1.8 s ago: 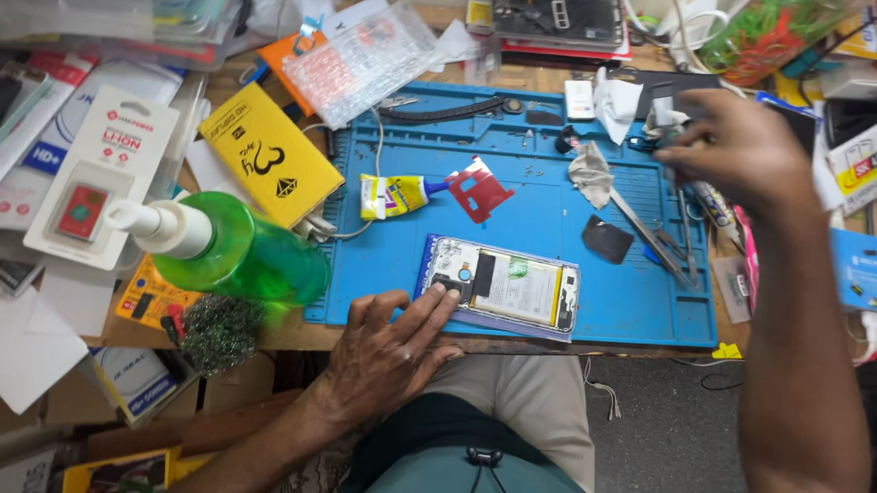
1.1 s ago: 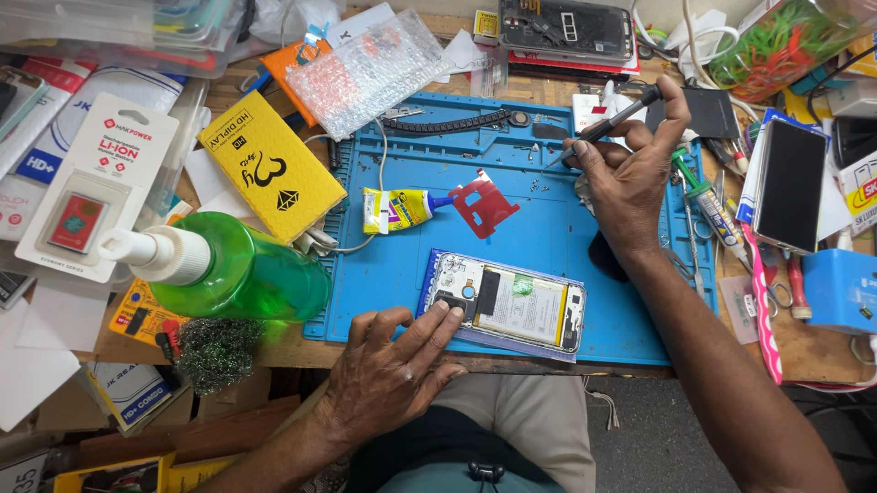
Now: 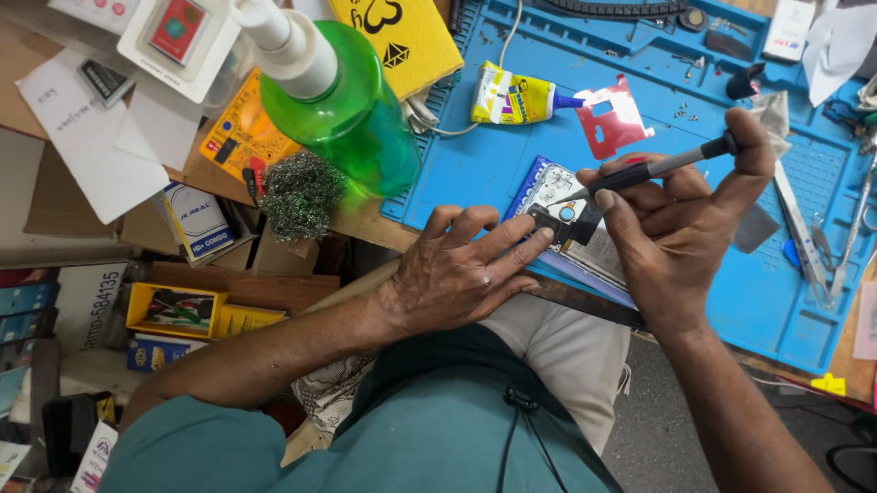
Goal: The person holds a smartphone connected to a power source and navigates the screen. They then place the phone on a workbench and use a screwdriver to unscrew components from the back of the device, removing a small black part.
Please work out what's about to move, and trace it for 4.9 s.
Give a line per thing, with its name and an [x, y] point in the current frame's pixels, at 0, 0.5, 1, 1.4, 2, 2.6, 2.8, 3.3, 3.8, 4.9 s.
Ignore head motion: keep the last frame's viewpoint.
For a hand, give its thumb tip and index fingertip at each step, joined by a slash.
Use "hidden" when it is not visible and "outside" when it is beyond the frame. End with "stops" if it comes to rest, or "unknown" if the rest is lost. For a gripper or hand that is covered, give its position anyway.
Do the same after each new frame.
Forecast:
black and silver precision screwdriver: [644, 171] [625, 168] [623, 171] [612, 178] [564, 175] [551, 174] [550, 171] [571, 180] [772, 102] [630, 195]
left hand: [530, 287]/[545, 234] [528, 290]/[543, 236] [529, 286]/[543, 234] [530, 287]/[544, 235] [518, 296]/[541, 231] [515, 289]/[541, 228] [518, 291]/[542, 228] [512, 298]/[538, 238] [517, 294]/[541, 243] [536, 222]/[539, 165]
right hand: [604, 194]/[727, 136] [587, 191]/[691, 130] [587, 192]/[693, 133] [575, 198]/[665, 136] [540, 184]/[554, 129] [539, 186]/[546, 122] [538, 186]/[545, 119] [569, 173]/[596, 140] [746, 99]/[841, 54] [615, 187]/[686, 144]

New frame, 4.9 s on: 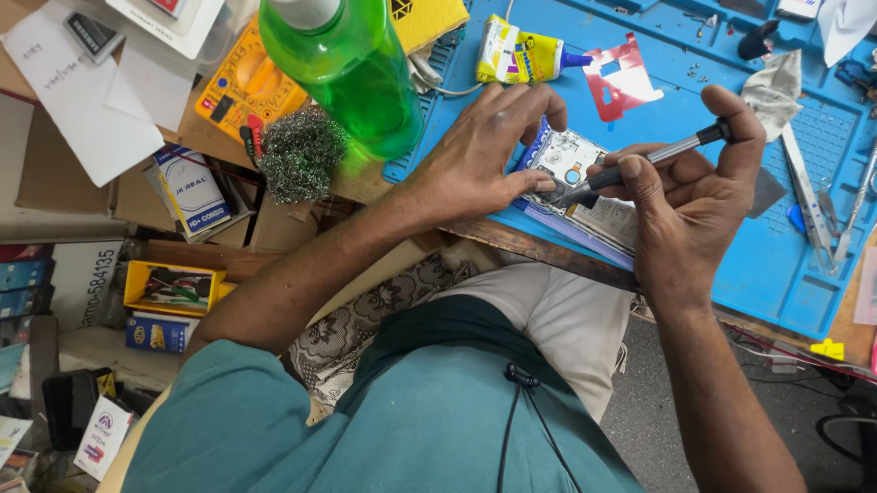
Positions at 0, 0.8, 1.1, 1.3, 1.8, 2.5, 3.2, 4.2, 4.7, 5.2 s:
black and silver precision screwdriver: [644, 160] [665, 167] [667, 167] [661, 171] [662, 168] [619, 190] [618, 178] [621, 179] [598, 184] [808, 107]
left hand: [545, 189]/[551, 128] [552, 184]/[548, 122] [551, 186]/[544, 130] [552, 184]/[547, 130] [553, 185]/[546, 132] [551, 183]/[547, 133] [550, 181]/[543, 134] [549, 181]/[544, 137] [551, 181]/[545, 138] [543, 198]/[553, 178]
right hand: [629, 151]/[705, 105] [658, 152]/[734, 115] [663, 153]/[741, 116] [654, 159]/[730, 118] [649, 156]/[726, 117] [578, 195]/[638, 142] [585, 196]/[628, 137] [576, 199]/[618, 136] [580, 203]/[607, 136] [746, 139]/[872, 81]

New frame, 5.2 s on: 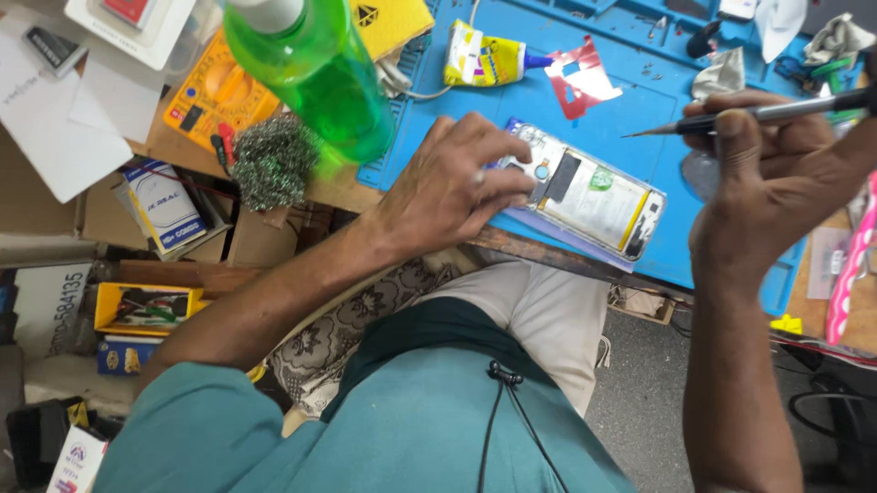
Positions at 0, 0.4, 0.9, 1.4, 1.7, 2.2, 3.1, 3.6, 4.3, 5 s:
black and silver precision screwdriver: [754, 115] [655, 185] [615, 208] [593, 195] [571, 191] [575, 192] [563, 187] [610, 181] [756, 77] [737, 67]
left hand: [518, 205]/[527, 186] [503, 245]/[531, 194] [496, 249]/[534, 202] [493, 247]/[531, 200] [493, 245]/[529, 201] [490, 242]/[530, 204] [490, 239]/[527, 201] [493, 241]/[529, 201] [497, 267]/[525, 213] [495, 265]/[523, 213]
right hand: [702, 146]/[806, 91] [623, 196]/[730, 145] [588, 219]/[670, 170] [563, 206]/[622, 152] [568, 213]/[582, 155] [548, 206]/[584, 154] [549, 208]/[575, 149] [585, 187]/[659, 137] [724, 79]/[836, 28] [716, 72]/[824, 21]

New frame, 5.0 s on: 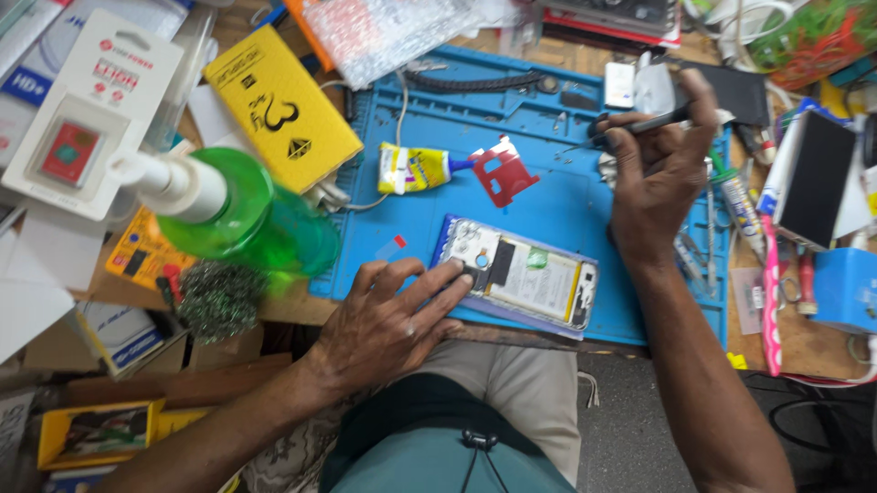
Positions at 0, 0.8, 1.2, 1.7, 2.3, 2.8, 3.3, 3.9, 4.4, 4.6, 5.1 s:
black and silver precision screwdriver: [630, 129] [574, 211] [587, 196] [581, 184] [583, 186] [586, 187] [583, 192] [548, 168] [570, 173] [579, 183] [577, 184]
left hand: [450, 331]/[466, 280] [459, 313]/[467, 266] [457, 317]/[468, 266] [486, 307]/[485, 241] [485, 296]/[491, 234] [485, 289]/[496, 227] [480, 296]/[485, 218] [475, 296]/[471, 209] [475, 297]/[475, 213] [476, 297]/[478, 217] [478, 298]/[486, 216]
right hand: [616, 132]/[686, 91] [559, 218]/[625, 168] [567, 200]/[637, 148] [561, 182]/[626, 135] [562, 187]/[631, 138] [565, 192]/[637, 142] [563, 199]/[635, 151] [525, 171]/[587, 117] [552, 181]/[617, 123] [559, 179]/[623, 133] [558, 184]/[621, 136]

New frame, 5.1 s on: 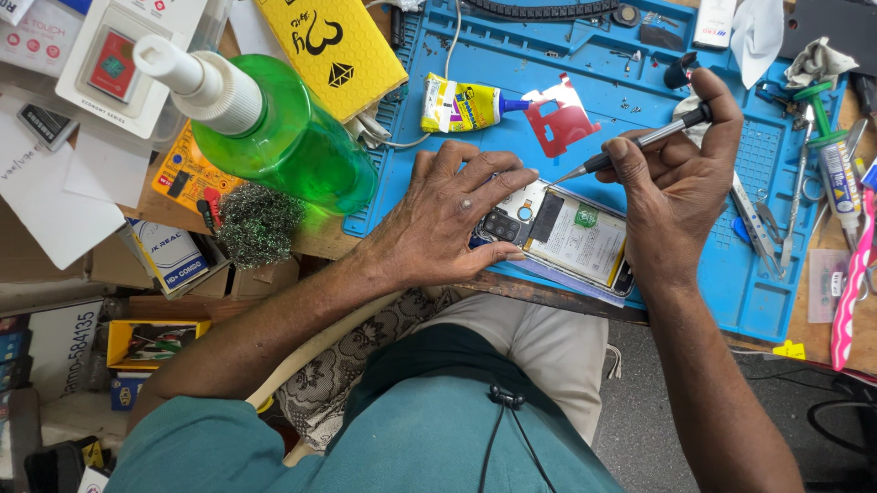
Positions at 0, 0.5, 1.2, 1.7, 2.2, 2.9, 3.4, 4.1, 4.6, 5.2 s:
black and silver precision screwdriver: [636, 145] [636, 146] [635, 147] [632, 146] [632, 146] [633, 146] [635, 146] [634, 145] [602, 162] [602, 166]
right hand: [615, 144]/[695, 91] [616, 141]/[700, 89] [615, 139]/[699, 91] [614, 142]/[696, 91] [610, 141]/[696, 92] [614, 144]/[697, 90] [615, 149]/[701, 91] [615, 147]/[699, 93] [575, 162]/[644, 115] [574, 165]/[641, 125]

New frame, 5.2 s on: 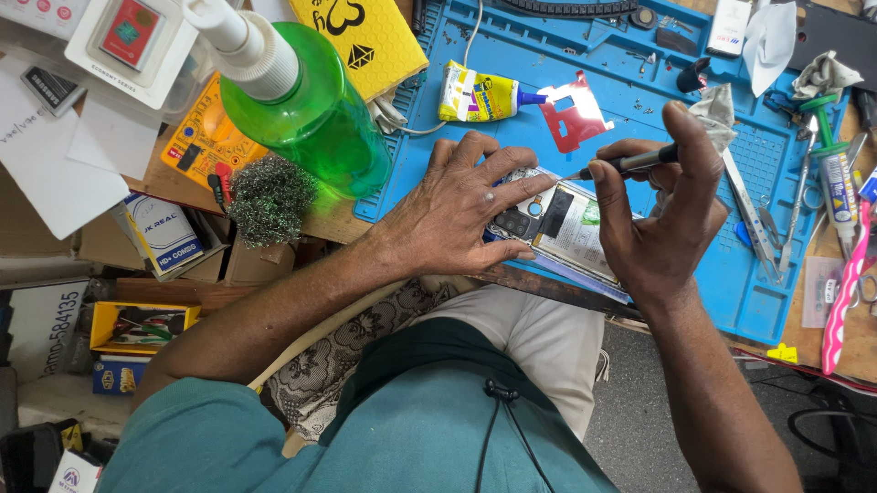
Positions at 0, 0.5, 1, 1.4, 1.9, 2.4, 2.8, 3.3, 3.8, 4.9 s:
black and silver precision screwdriver: [626, 163] [626, 170] [600, 149] [617, 151] [611, 153] [619, 148] [606, 161] [760, 94] [743, 90] [649, 132]
smartphone with its back cover off: [566, 229] [566, 229] [566, 229] [566, 229] [566, 229] [566, 229] [572, 239] [597, 247] [597, 236] [597, 236]
left hand: [525, 262]/[550, 178] [526, 260]/[550, 181] [518, 279]/[539, 214] [513, 276]/[533, 213] [512, 271]/[531, 226] [505, 260]/[521, 140] [497, 263]/[520, 147] [516, 271]/[543, 166] [519, 272]/[542, 164] [518, 253]/[538, 129]
right hand: [596, 161]/[672, 122] [596, 170]/[670, 130] [566, 163]/[610, 92] [588, 161]/[630, 107] [573, 177]/[625, 108] [580, 166]/[622, 98] [590, 183]/[603, 116] [731, 94]/[833, 39] [711, 96]/[802, 41] [630, 134]/[711, 78]

